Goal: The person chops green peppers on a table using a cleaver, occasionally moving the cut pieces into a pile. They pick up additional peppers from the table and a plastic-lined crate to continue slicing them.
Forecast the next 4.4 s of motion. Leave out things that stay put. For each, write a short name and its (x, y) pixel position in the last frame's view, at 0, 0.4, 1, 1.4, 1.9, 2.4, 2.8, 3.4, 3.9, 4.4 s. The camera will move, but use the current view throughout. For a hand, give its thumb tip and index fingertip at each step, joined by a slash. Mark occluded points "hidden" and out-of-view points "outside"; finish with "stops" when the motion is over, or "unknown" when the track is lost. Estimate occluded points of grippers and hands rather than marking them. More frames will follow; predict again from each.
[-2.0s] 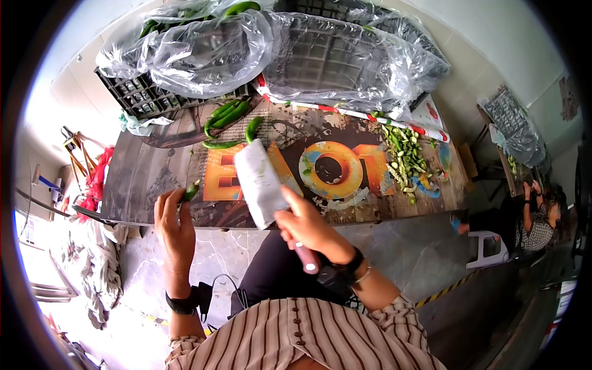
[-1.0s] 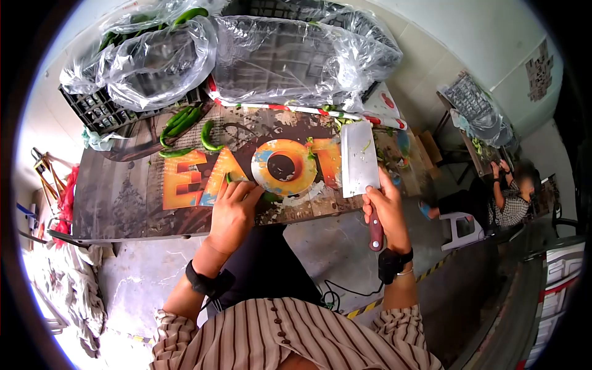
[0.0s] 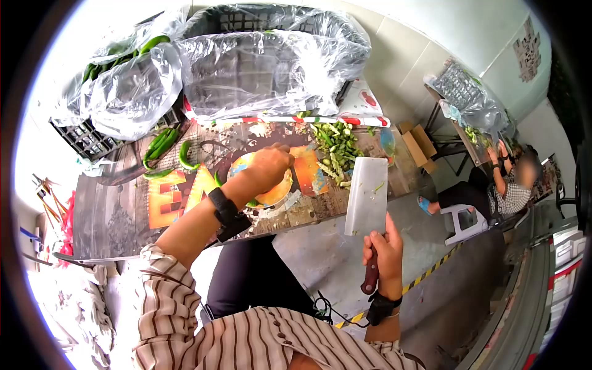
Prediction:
cleaver with red-brown handle: (368, 205) (369, 211) (369, 213) (368, 213) (357, 212) (298, 206) (268, 197) (263, 190) (265, 190) (273, 188)
long green pepper: (231, 195) (231, 195) (231, 195) (231, 195) (231, 195) (235, 204) stops
left hand: (282, 166)/(288, 163) (278, 161)/(281, 160) (279, 164)/(278, 162) (284, 136)/(285, 134) (215, 148)/(217, 142) (248, 210)/(249, 199) stops
right hand: (373, 230)/(376, 206) (374, 234)/(376, 212) (374, 237)/(374, 214) (372, 235)/(371, 218) (361, 238)/(367, 215) (312, 243)/(317, 200) (287, 235)/(281, 189) (282, 224)/(276, 178) (282, 225)/(277, 179) (289, 214)/(288, 175)

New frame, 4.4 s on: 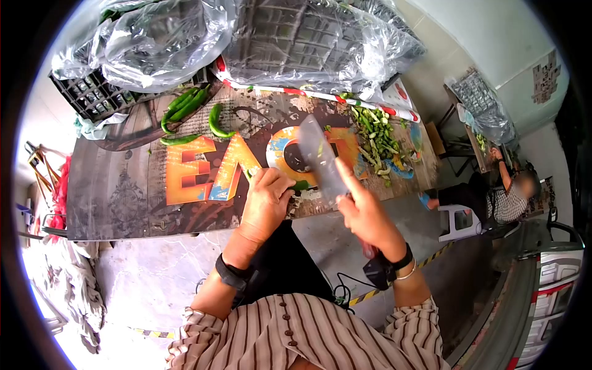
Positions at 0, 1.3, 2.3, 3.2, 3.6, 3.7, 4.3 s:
cleaver with red-brown handle: (325, 169) (294, 175) (291, 176) (284, 178) (268, 171) (267, 170) (257, 163)
left hand: (288, 189)/(290, 180) (280, 202)/(283, 195) (283, 204)/(283, 195) (278, 208)/(283, 198) stops
right hand: (339, 199)/(341, 157) (325, 209)/(333, 205) (325, 208)/(333, 204) (320, 205)/(330, 201) (305, 200)/(316, 196) (303, 200)/(314, 196) (291, 192)/(301, 188)

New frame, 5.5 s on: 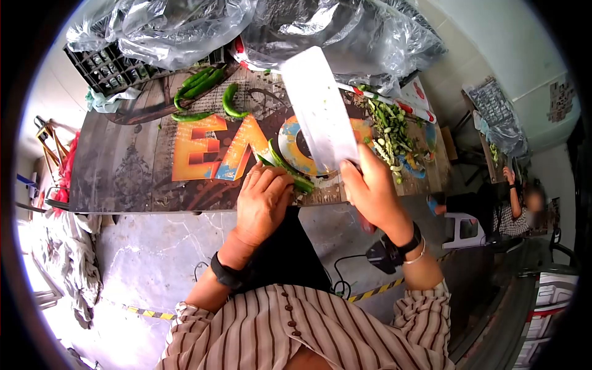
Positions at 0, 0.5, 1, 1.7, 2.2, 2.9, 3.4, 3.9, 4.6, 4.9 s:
cleaver with red-brown handle: (324, 120) (347, 158) (347, 161) (346, 144) (320, 134) (346, 135) (323, 132) (340, 130) (349, 132) (374, 139)
long green pepper: (285, 170) (289, 176) (287, 179) (298, 179) (297, 178) (299, 177) (299, 177) (301, 174) stops
left hand: (287, 187)/(291, 179) (284, 164)/(286, 157) (281, 175)/(283, 163) (290, 179)/(294, 163) stops
right hand: (340, 163)/(347, 163) (348, 198)/(351, 204) (346, 199)/(349, 205) (342, 178)/(344, 183) (314, 174)/(321, 174) (336, 166)/(340, 170) (315, 171)/(323, 173) (332, 164)/(336, 167) (338, 164)/(342, 171) (363, 169)/(363, 174)

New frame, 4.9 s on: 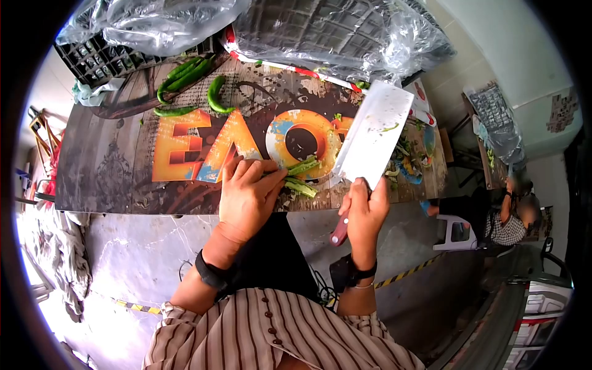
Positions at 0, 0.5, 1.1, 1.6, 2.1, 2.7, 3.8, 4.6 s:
cleaver with red-brown handle: (371, 143) (322, 149) (329, 146) (348, 151) (361, 149) (377, 159) (343, 178) (382, 174)
long green pepper: (290, 177) (289, 178) (291, 173) (295, 172) (296, 171) (302, 163) hidden hidden
long green pepper: hidden hidden hidden hidden hidden hidden (280, 153) (272, 172)
left hand: (279, 181)/(283, 169) (280, 181)/(285, 166) (279, 181)/(283, 168) (279, 181)/(284, 169) (278, 181)/(282, 166) (292, 175)/(295, 165) (276, 158)/(279, 142) (263, 168)/(282, 161)
right hand: (357, 175)/(356, 180) (308, 195)/(316, 197) (315, 192)/(321, 192) (331, 191)/(337, 194) (349, 182)/(348, 185) (365, 189)/(364, 193) (347, 201)/(350, 208) (382, 202)/(377, 199)

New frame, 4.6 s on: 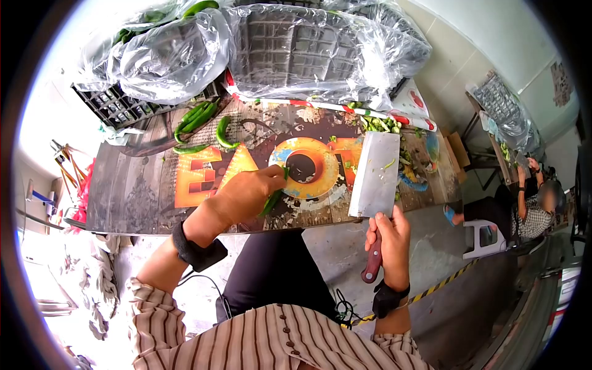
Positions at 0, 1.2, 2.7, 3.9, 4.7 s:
cleaver with red-brown handle: (376, 184) (338, 197) (339, 199) (297, 189) (286, 171)
left hand: (267, 191)/(283, 184) (278, 206)/(283, 184) (263, 204)/(265, 185) (288, 204)/(293, 199) (287, 206)/(293, 202)
right hand: (378, 211)/(374, 209) (344, 226)/(346, 231) (346, 226)/(348, 232) (329, 226)/(313, 179) (312, 209)/(301, 163)

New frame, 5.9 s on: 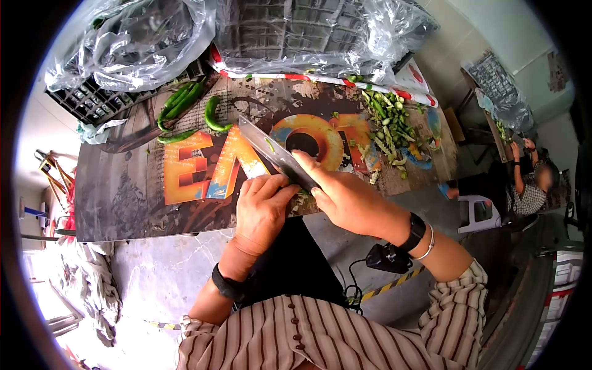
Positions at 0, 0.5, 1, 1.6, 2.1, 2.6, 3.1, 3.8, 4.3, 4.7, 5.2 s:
cleaver with red-brown handle: (282, 157) (290, 155) (286, 169) (275, 164) (267, 161) (274, 164) (268, 164) (275, 165) (255, 160) stops
long green pepper: (280, 189) (280, 185) (275, 187) (273, 186) (274, 187) (270, 187) (271, 183) (270, 188) (267, 187) (259, 190) (262, 187)
left hand: (287, 196)/(294, 185) (290, 194)/(292, 186) (289, 193)/(292, 186) (288, 193)/(289, 186) (287, 194)/(288, 187) (284, 195)/(286, 188) (284, 194)/(286, 187) (280, 194)/(283, 189) (282, 195)/(283, 190) (266, 210)/(270, 195) (265, 196)/(267, 186)
right hand: (316, 192)/(299, 145) (325, 191)/(310, 142) (330, 207)/(305, 161) (324, 197)/(298, 155) (311, 200)/(289, 155) (318, 202)/(294, 154) (310, 202)/(287, 154) (315, 201)/(295, 148) (294, 191)/(273, 145) stops

